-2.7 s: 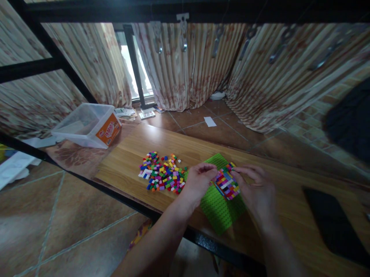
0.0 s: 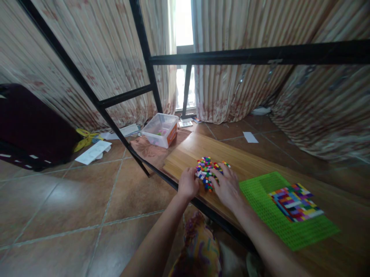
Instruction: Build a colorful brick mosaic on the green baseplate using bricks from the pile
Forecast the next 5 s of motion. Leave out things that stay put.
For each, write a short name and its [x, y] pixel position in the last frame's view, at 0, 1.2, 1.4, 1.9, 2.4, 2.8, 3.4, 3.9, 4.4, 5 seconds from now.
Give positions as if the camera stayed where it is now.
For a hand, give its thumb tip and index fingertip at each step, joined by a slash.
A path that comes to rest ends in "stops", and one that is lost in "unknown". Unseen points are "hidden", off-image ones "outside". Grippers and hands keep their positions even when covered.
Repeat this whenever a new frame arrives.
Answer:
small pale pink brick: hidden [304, 199] [320, 210] [339, 212] [311, 193] [303, 189] [303, 192] [306, 191] [309, 190] hidden
left hand: [196, 179]/[200, 173] [317, 202]/[304, 207] [334, 216]/[316, 221] [339, 211]/[322, 219] [305, 188]/[300, 197] [302, 188]/[298, 197] [303, 187]/[298, 197] [305, 186]/[298, 198] [307, 188]/[299, 199] [309, 191]/[301, 201]
right hand: [212, 176]/[210, 169] [302, 202]/[295, 197] [323, 215]/[312, 211] [346, 212]/[334, 213] [314, 191]/[308, 191] [309, 189]/[301, 190] [307, 190]/[307, 192] [306, 189]/[304, 190] [305, 188]/[304, 189] [327, 192]/[321, 191]

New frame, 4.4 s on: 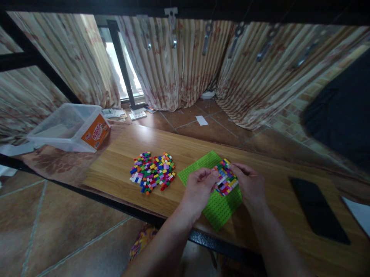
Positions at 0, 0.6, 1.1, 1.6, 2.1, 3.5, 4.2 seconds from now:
small pale pink brick: hidden hidden [224, 179] [237, 170] [228, 170] hidden hidden
left hand: [223, 169]/[220, 182] [225, 172]/[223, 183] [228, 174]/[227, 184] [225, 174]/[224, 182] [225, 177]/[224, 184] [158, 153]/[159, 155] [142, 155]/[145, 157]
right hand: [229, 165]/[230, 165] [241, 166]/[239, 165] [226, 180]/[220, 177] [238, 170]/[237, 171] [229, 168]/[229, 170] [189, 180]/[184, 180] [168, 180]/[165, 182]

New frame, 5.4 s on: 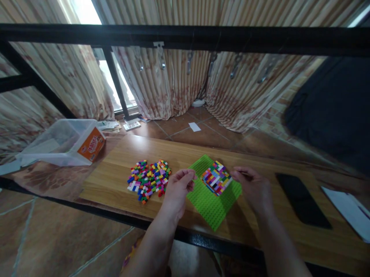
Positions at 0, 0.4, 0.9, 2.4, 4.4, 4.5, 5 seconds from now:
small dark brick: [232, 172] [228, 170] [223, 169] [225, 169] hidden hidden hidden
left hand: [197, 172]/[195, 174] [203, 173]/[203, 176] [203, 173]/[202, 176] [204, 178]/[203, 178] [253, 249]/[272, 231] [240, 260]/[270, 226] [233, 231]/[254, 212]
right hand: [233, 170]/[234, 170] [228, 171]/[226, 170] [224, 169]/[222, 171] [225, 168]/[225, 169] [167, 191]/[167, 193] [173, 187]/[172, 189] [229, 173]/[226, 171]

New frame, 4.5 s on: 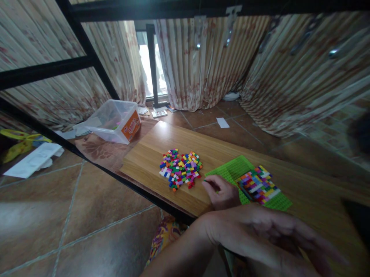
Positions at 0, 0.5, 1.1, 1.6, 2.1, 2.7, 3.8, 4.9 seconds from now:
left hand: outside/[363, 269] [327, 265]/[346, 246] [345, 268]/[344, 245] [338, 267]/[347, 250] [332, 258]/[332, 238] [180, 147]/[182, 151] [171, 151]/[173, 150] [252, 174]/[248, 180]
right hand: [204, 181]/[203, 183] [279, 181]/[272, 178] [270, 177]/[264, 177] [264, 175]/[265, 173] [265, 176]/[266, 172] [240, 176]/[235, 172] [197, 178]/[192, 177] [246, 174]/[244, 169]

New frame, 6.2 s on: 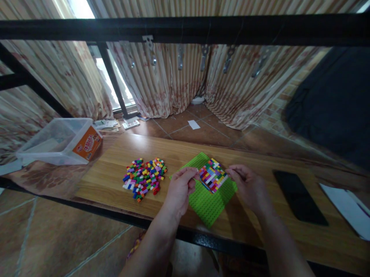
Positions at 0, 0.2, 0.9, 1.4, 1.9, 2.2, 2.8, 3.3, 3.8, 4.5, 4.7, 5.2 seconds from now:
small pink brick: [227, 172] [224, 169] [211, 168] [211, 168] [210, 169] [210, 168] [210, 169] [212, 168] hidden hidden hidden hidden
left hand: [200, 169]/[198, 175] [200, 170]/[199, 176] [195, 170]/[195, 175] [194, 170]/[193, 176] [194, 169]/[195, 175] [194, 169]/[195, 174] [195, 169]/[195, 175] [194, 169]/[194, 176] [197, 171]/[196, 178] [207, 171]/[205, 181] stops
right hand: [229, 170]/[227, 170] [225, 170]/[223, 171] [212, 168]/[212, 167] [212, 168]/[217, 163] [211, 170]/[211, 170] [211, 169]/[211, 169] [210, 169]/[210, 169] [213, 168]/[216, 165] [210, 167]/[215, 160] [207, 175]/[202, 171] [207, 178]/[204, 174] [207, 177]/[204, 175]

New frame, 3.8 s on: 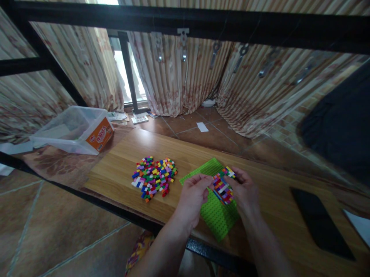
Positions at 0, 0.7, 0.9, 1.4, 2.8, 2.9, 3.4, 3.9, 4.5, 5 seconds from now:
small red brick: hidden hidden hidden hidden hidden hidden hidden [202, 191] [208, 191] [237, 182]
left hand: [215, 179]/[213, 186] [228, 181]/[223, 190] [228, 182]/[224, 189] [228, 182]/[225, 189] [218, 181]/[219, 183] [218, 181]/[219, 184] [220, 181]/[221, 185] [204, 169]/[212, 175] [204, 165]/[218, 174] [212, 174]/[213, 178]
right hand: [224, 175]/[229, 168] [225, 185]/[219, 179] [224, 187]/[221, 183] [225, 187]/[222, 184] unknown

